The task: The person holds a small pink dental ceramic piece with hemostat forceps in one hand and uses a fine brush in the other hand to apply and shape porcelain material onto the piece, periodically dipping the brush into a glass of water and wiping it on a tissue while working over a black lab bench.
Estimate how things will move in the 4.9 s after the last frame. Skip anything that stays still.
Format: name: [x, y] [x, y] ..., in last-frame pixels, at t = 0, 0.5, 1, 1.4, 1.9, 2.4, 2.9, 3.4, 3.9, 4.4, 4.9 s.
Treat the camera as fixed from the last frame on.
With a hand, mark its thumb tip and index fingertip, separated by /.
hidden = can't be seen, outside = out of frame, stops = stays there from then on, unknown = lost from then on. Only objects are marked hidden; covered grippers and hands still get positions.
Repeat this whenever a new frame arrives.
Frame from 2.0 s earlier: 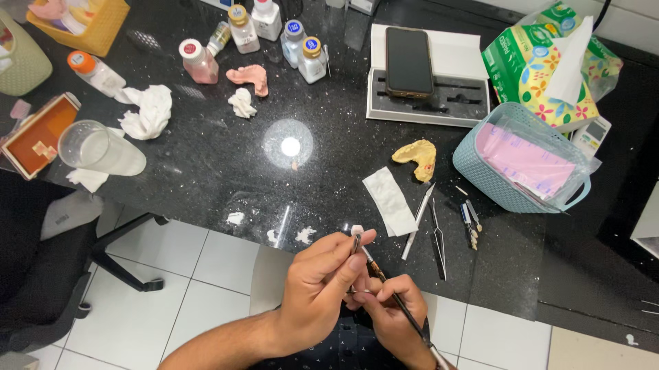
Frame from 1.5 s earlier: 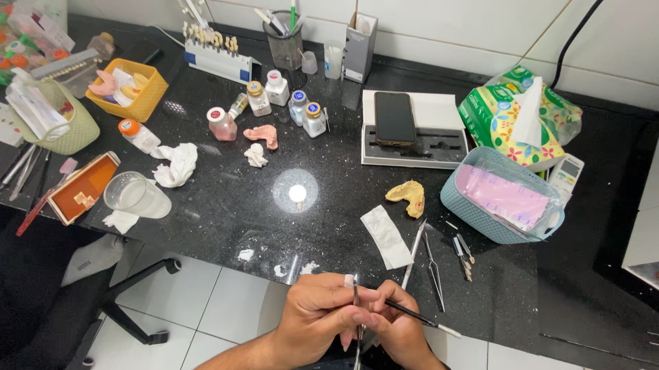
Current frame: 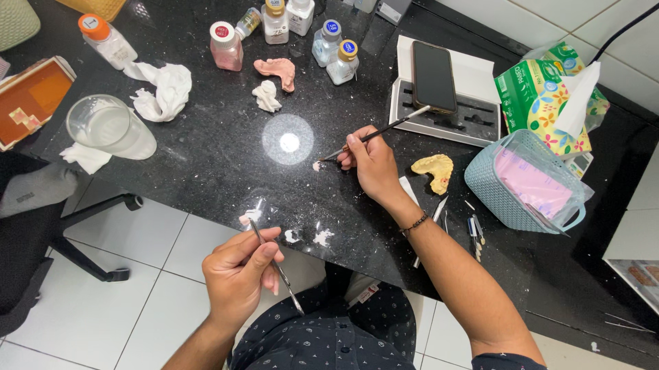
steel hemostat forceps: [278, 267] [278, 267] [318, 287] [360, 299] [366, 306] [369, 308] [370, 308] [371, 308] [370, 307] [371, 308] [367, 298]
fine black-handled brush: [375, 134] [372, 131] [434, 210] [427, 323] [424, 329] [427, 327] [416, 334] [418, 335] [426, 325] [425, 328] [432, 327]
small pink dental ceramic piece: [245, 219] [249, 217] [301, 248] [341, 274] [349, 274] [352, 272] [353, 269] [354, 269] [356, 267] stops
left hand: [271, 244]/[277, 230] [274, 245]/[281, 230] [320, 270]/[328, 262] [361, 285]/[366, 286] [367, 289]/[373, 297] [373, 293]/[381, 296] [372, 287]/[383, 293] [372, 290]/[383, 294] [373, 290]/[381, 297] [374, 291]/[384, 297] [370, 290]/[382, 292]
right hand: [350, 133]/[348, 142] [345, 131]/[343, 140] [404, 207]/[401, 203] [409, 313]/[424, 304] [400, 320]/[418, 311] [406, 315]/[424, 307] [389, 316]/[412, 319] [391, 317]/[415, 318] [404, 312]/[421, 305] [399, 312]/[418, 307] [415, 314]/[431, 305]

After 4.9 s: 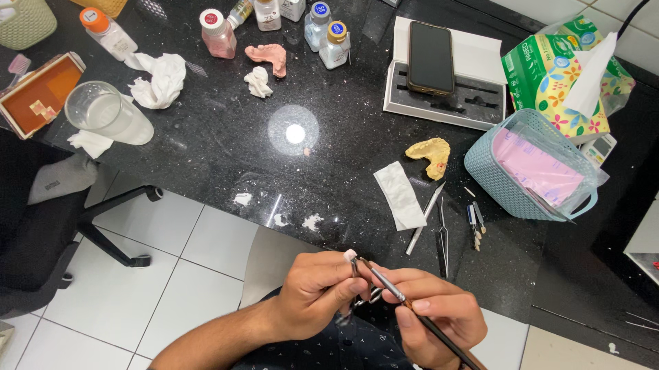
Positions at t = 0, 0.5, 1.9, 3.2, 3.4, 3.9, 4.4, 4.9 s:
steel hemostat forceps: [357, 288] [346, 270] [351, 278] [365, 279] hidden hidden hidden hidden
fine black-handled brush: [422, 318] [441, 313] [423, 314] [435, 331] [432, 336] [424, 341] stops
small pink dental ceramic piece: [350, 255] [356, 252] [351, 246] [355, 273] [356, 281] stops
left hand: [361, 279]/[373, 282] [351, 274]/[358, 250] [355, 276]/[368, 270] [362, 281]/[367, 260] [360, 286]/[365, 267] stops
right hand: [405, 304]/[421, 295] [408, 294]/[429, 286] [397, 296]/[414, 288] [413, 308]/[426, 302] [406, 313]/[424, 310] [395, 317]/[415, 314] stops

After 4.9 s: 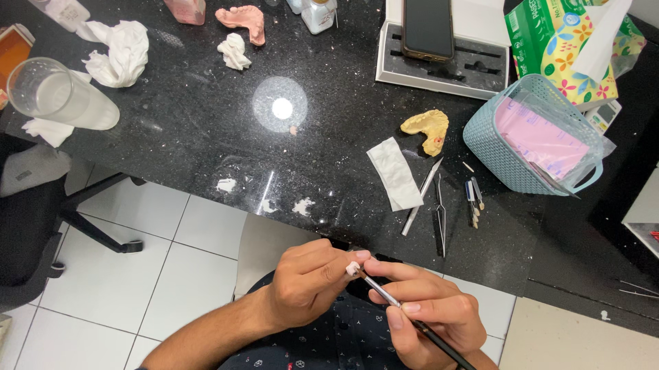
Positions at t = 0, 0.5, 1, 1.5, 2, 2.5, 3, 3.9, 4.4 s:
steel hemostat forceps: hidden hidden [323, 267] [330, 299] [326, 296] [320, 285] [316, 261] [367, 314] outside
fine black-handled brush: [421, 326] [420, 327] [408, 203] [374, 124] [371, 125] [385, 115] [443, 299] [520, 328] outside
small pink dental ceramic piece: [353, 268] [353, 267] [319, 226] [336, 251] [334, 251] [309, 230] [275, 195] [300, 319] outside
left hand: [357, 270]/[364, 254] [357, 270]/[363, 255] [327, 258]/[341, 243] [332, 288]/[344, 299] [331, 287]/[342, 294] [313, 268]/[331, 267] [297, 231]/[310, 235] [342, 331]/[356, 300] outside/[401, 349]
right hand: [394, 303]/[415, 296] [392, 305]/[412, 299] [372, 188]/[375, 177] [337, 125]/[337, 127] [332, 127]/[331, 127] [349, 114]/[345, 113] [417, 268]/[411, 248] [444, 289]/[463, 286] [434, 361]/[456, 357]

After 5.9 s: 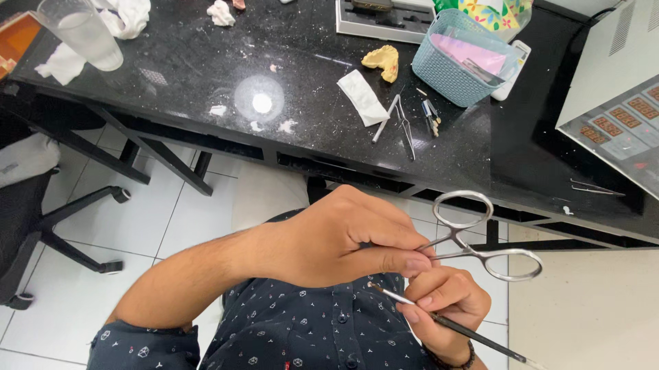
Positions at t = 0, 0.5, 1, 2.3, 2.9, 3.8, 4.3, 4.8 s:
steel hemostat forceps: [438, 250] [447, 269] [450, 276] [459, 283] [451, 273] [448, 265] stops
fine black-handled brush: [458, 328] [447, 339] [439, 343] [473, 336] [450, 337] stops
left hand: [415, 270]/[427, 260] [421, 288]/[427, 279] [421, 295]/[428, 284] [429, 301]/[454, 284] [428, 294]/[431, 285] [421, 280]/[436, 267] [422, 282]/[436, 272] [422, 281]/[437, 273]
right hand: [404, 301]/[426, 298] [395, 313]/[419, 313] [388, 310]/[411, 313] [407, 310]/[426, 309] [397, 305]/[417, 304] [399, 303]/[419, 303] [393, 300]/[415, 301] [393, 302]/[412, 301]

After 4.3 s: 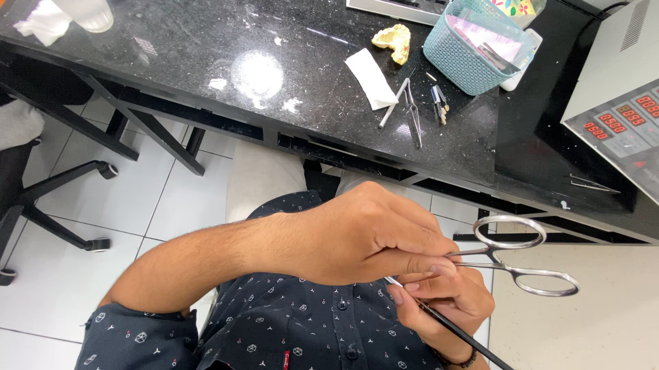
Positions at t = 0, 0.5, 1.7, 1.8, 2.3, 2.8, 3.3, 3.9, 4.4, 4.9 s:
steel hemostat forceps: [463, 258] [465, 257] [464, 259] [464, 260] [464, 260] [464, 260] [462, 256] [460, 253] [454, 238] [269, 110]
fine black-handled brush: [451, 326] [450, 324] [455, 326] [455, 327] [451, 327] [447, 326] [445, 326] [438, 325] [477, 324] [433, 83]
left hand: [434, 273]/[448, 263] [434, 271]/[449, 264] [439, 274]/[443, 268] [438, 276]/[445, 269] [438, 277]/[445, 270] [440, 278]/[442, 271] [437, 276]/[445, 266] [436, 274]/[441, 262] [423, 256]/[437, 241] [273, 116]/[275, 115]
right hand: [394, 286]/[417, 289] [395, 289]/[415, 288] [392, 285]/[412, 287] [392, 286]/[412, 287] [392, 289]/[410, 286] [390, 286]/[411, 286] [390, 290]/[411, 288] [386, 290]/[409, 291] [431, 296]/[452, 294] [404, 71]/[408, 75]

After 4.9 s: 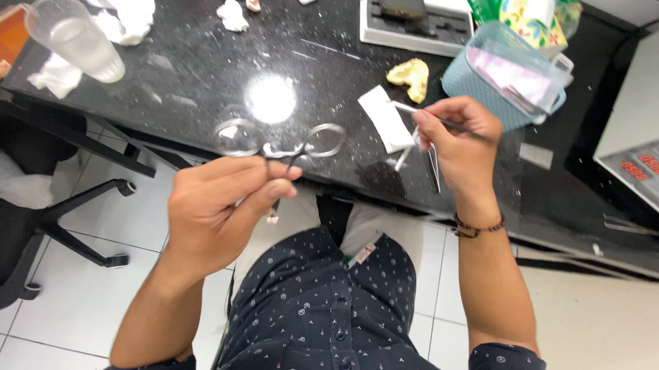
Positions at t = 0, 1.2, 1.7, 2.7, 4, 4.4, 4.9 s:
steel hemostat forceps: [279, 173] [61, 178] [116, 149] [166, 139] [213, 116] [336, 115] [376, 117]
fine black-handled brush: [453, 124] [94, 8] [454, 119] [329, 70] [362, 53] [433, 194] [417, 235]
small pink dental ceramic piece: [272, 219] [159, 192] [200, 184] [224, 182] [248, 170] [307, 174] [321, 176]
left hand: [283, 179]/[285, 177] [109, 172]/[101, 163] [151, 152]/[154, 146] [190, 145]/[193, 140] [225, 121]/[232, 113] [330, 120]/[343, 124] [366, 128]/[382, 127]
right hand: [422, 111]/[426, 114] [44, 8]/[60, 16] [429, 109]/[426, 105] [308, 68]/[304, 68] [322, 66]/[325, 71] [383, 200]/[396, 182] [378, 233]/[395, 218]

